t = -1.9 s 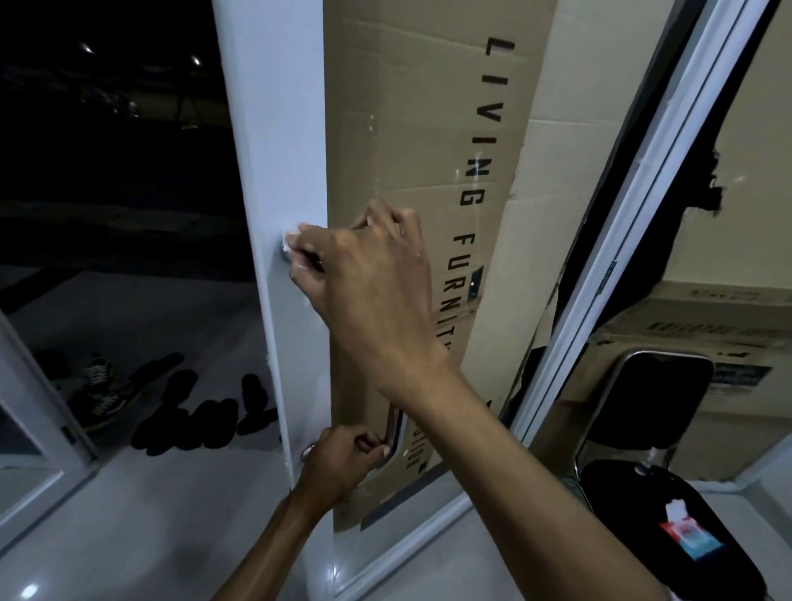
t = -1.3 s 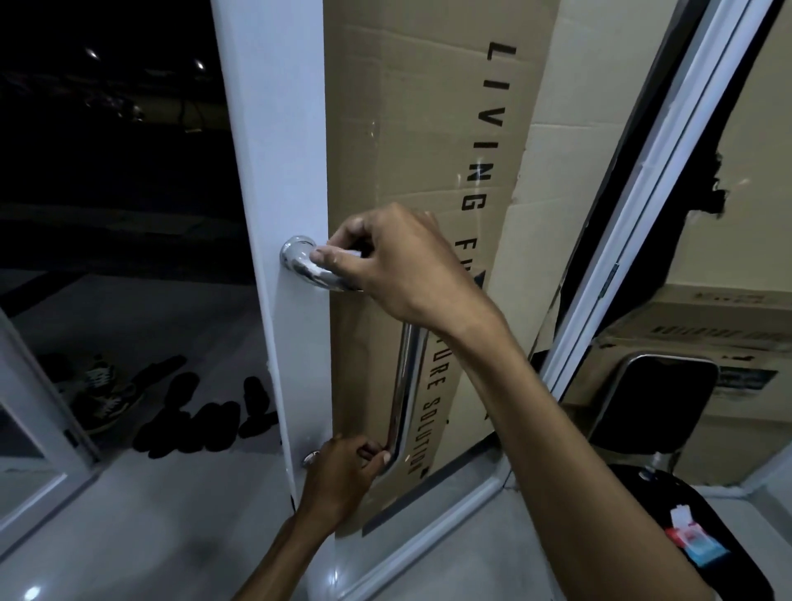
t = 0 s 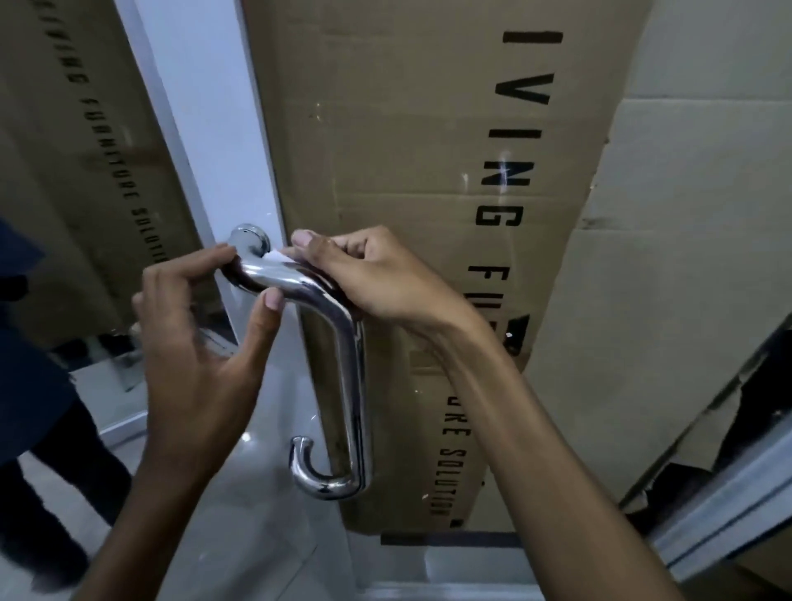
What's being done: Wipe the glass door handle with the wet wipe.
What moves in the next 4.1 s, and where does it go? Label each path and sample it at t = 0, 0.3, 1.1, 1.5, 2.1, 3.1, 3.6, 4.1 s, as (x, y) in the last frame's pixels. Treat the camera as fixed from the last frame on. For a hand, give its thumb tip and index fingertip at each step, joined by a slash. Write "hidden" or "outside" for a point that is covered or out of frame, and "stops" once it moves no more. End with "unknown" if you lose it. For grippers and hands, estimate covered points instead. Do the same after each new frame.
white wet wipe: (280, 257) (296, 257) (354, 293) (364, 313) (365, 337) (373, 378) (378, 403) (380, 411)
cardboard-covered glass door with chrome handles: (489, 335) (500, 330) (502, 329) (508, 330) (508, 333) (523, 342) (513, 338) (513, 339)
left hand: (271, 293)/(234, 259) (279, 291)/(238, 253) (286, 284)/(250, 249) (301, 284)/(263, 235) (323, 302)/(308, 262) (354, 301)/(343, 278) (339, 290)/(316, 266) (345, 301)/(314, 268)
right hand: (309, 240)/(294, 263) (335, 238)/(306, 267) (387, 265)/(350, 283) (396, 305)/(365, 315) (384, 354)/(365, 331) (383, 382)/(366, 370) (385, 404)/(368, 393) (386, 416)/(374, 408)

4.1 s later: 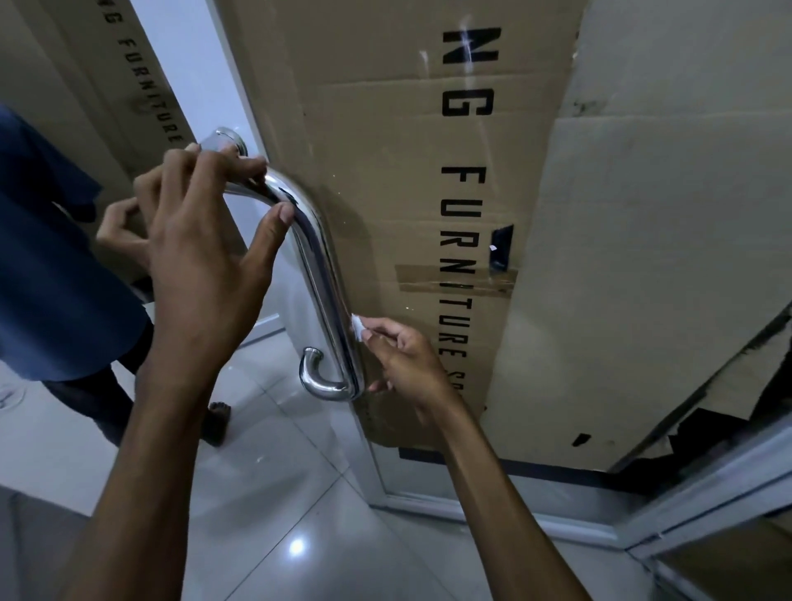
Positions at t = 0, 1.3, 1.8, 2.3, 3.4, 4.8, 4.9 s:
white wet wipe: (358, 327) hidden (337, 379) (342, 401) (330, 388) (381, 404) (380, 398)
cardboard-covered glass door with chrome handles: (476, 248) (444, 242) (398, 237) (358, 240) (497, 245) stops
left hand: (288, 202)/(257, 168) (282, 197)/(247, 164) (280, 199)/(261, 172) (279, 203)/(245, 165) (296, 382)/(315, 369) (289, 388)/(315, 372) (286, 386)/(311, 370)
right hand: (364, 332)/(352, 324) (364, 391)/(360, 379) (322, 400)/(328, 387) (341, 398)/(347, 392) (324, 406)/(335, 389) (383, 417)/(393, 402) (381, 409)/(395, 393)

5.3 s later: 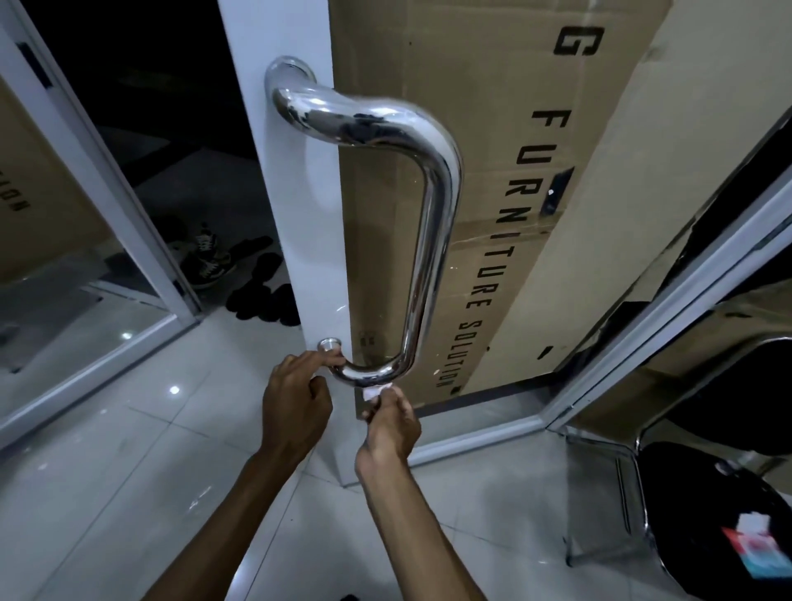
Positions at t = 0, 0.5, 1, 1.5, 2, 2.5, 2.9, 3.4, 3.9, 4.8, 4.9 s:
white wet wipe: (375, 392) (368, 393) (361, 395) (358, 393) (400, 380) (411, 377) (407, 379) (403, 381) (396, 386) (445, 286) (445, 291)
left hand: (310, 387)/(338, 359) (312, 389)/(338, 360) (313, 387)/(338, 362) (318, 382)/(339, 359) (320, 380)/(336, 359) (327, 379)/(339, 367) stops
right hand: (383, 397)/(380, 387) (331, 384)/(337, 379) (363, 398)/(360, 396) (364, 391)/(361, 390) (404, 385)/(404, 371) (413, 382)/(416, 367) (409, 378)/(412, 364) (408, 381)/(409, 368) (399, 386)/(398, 377) (448, 307)/(452, 286) (449, 311)/(454, 292)

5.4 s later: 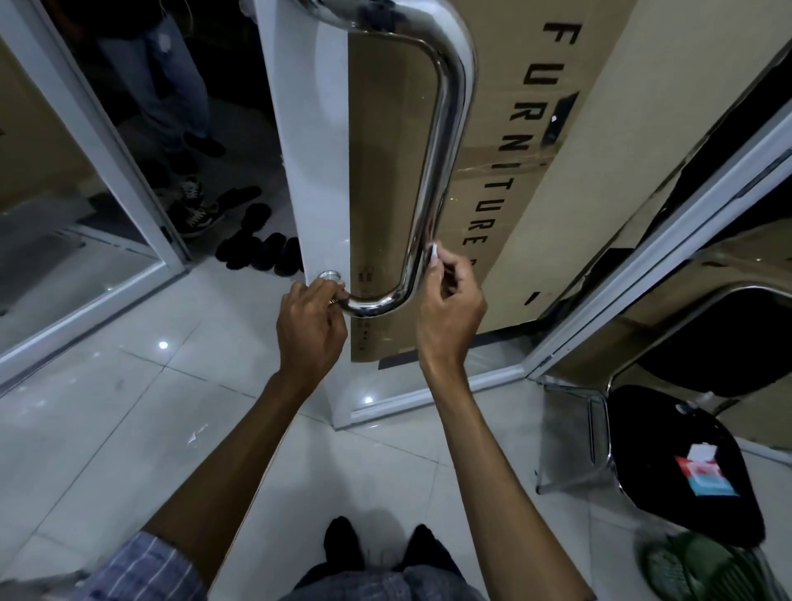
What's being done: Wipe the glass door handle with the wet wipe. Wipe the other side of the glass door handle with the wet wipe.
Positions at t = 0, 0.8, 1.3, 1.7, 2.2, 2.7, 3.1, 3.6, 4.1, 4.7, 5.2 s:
white wet wipe: (434, 252) (295, 288) (210, 241) (246, 192) (313, 146) (357, 99) (356, 94) (328, 8) outside outside outside
cardboard-covered glass door with chrome handles: (535, 124) (535, 124) (535, 124) (535, 124) (535, 124) (535, 124) (535, 124) (535, 124) (524, 93) (530, 88) (548, 89)
left hand: (330, 301)/(341, 297) (275, 308)/(284, 286) (217, 248)/(232, 242) (231, 207)/(247, 202) (300, 140)/(320, 142) (366, 105)/(383, 110) (360, 97)/(379, 107) (363, 27)/(375, 11) outside outside outside
right hand: (440, 262)/(439, 249) (304, 289)/(298, 281) (216, 243)/(215, 237) (249, 196)/(250, 197) (312, 146)/(320, 145) (354, 97)/(359, 106) (353, 91)/(360, 97) (321, 5)/(334, 3) outside outside outside

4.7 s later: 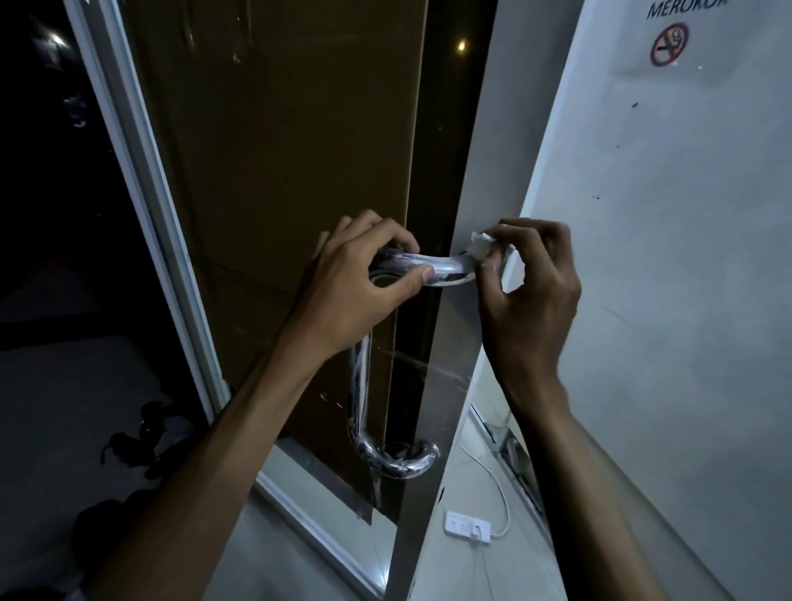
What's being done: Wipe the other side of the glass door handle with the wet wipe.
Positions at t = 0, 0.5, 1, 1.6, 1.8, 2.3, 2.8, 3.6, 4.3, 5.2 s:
white wet wipe: (481, 245) (503, 232) (525, 217) (513, 220) (520, 218) (518, 218) (507, 214) (503, 213) (516, 215) (503, 210)
cardboard-covered glass door with chrome handles: (309, 266) (314, 257) (329, 244) (327, 239) (330, 238) (327, 234) (320, 236) (321, 241) (319, 234) (318, 232)
left hand: (430, 268)/(415, 253) (456, 253)/(440, 243) (484, 236)/(472, 228) (495, 230)/(480, 224) (497, 228)/(481, 223) (501, 225)/(483, 220) (500, 221)/(484, 219) (491, 226)/(484, 217) (492, 222)/(483, 215) (497, 222)/(485, 215)
right hand: (497, 251)/(494, 240) (519, 236)/(516, 227) (533, 229)/(532, 217) (512, 244)/(516, 220) (521, 238)/(526, 216) (519, 241)/(522, 218) (523, 225)/(514, 210) (526, 218)/(511, 206) (516, 239)/(518, 215) (522, 215)/(509, 202)

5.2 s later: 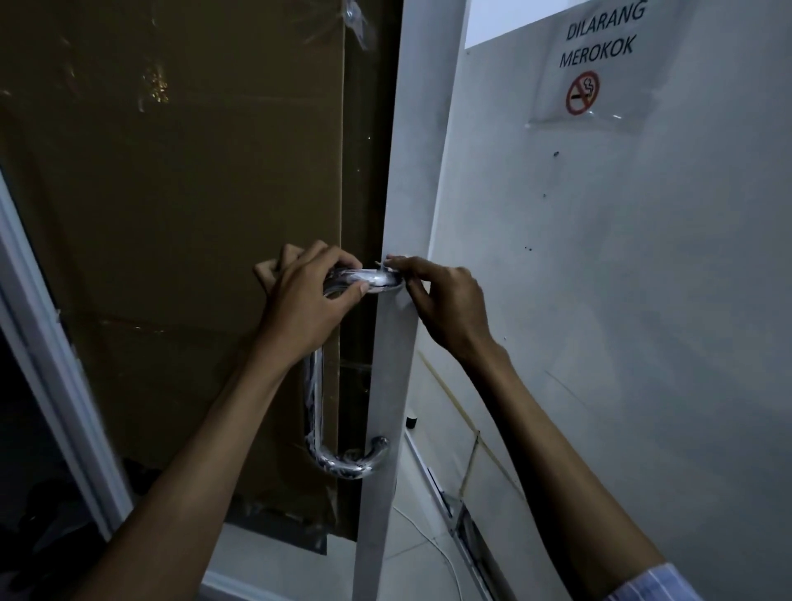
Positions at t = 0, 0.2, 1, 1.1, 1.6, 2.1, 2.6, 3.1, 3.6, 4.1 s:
white wet wipe: (386, 264) (389, 264) (388, 274) (404, 271) (406, 268) (406, 262) (405, 262) (399, 272) (392, 271) (400, 259)
cardboard-covered glass door with chrome handles: (187, 288) (190, 288) (197, 290) (199, 289) (204, 283) (208, 285) (203, 284) (197, 276) (194, 276) (181, 278)
left hand: (367, 281)/(357, 272) (367, 279)/(357, 270) (371, 278)/(362, 267) (372, 277)/(360, 268) (369, 277)/(358, 267) (373, 276)/(362, 265) (369, 277)/(362, 268) (370, 275)/(363, 267) (374, 274)/(366, 266) (356, 265)/(356, 253)
right hand: (408, 270)/(394, 255) (416, 261)/(400, 252) (388, 308)/(387, 278) (402, 302)/(404, 274) (410, 298)/(410, 269) (415, 282)/(413, 254) (418, 274)/(413, 251) (402, 303)/(403, 276) (391, 294)/(393, 273) (413, 268)/(403, 250)

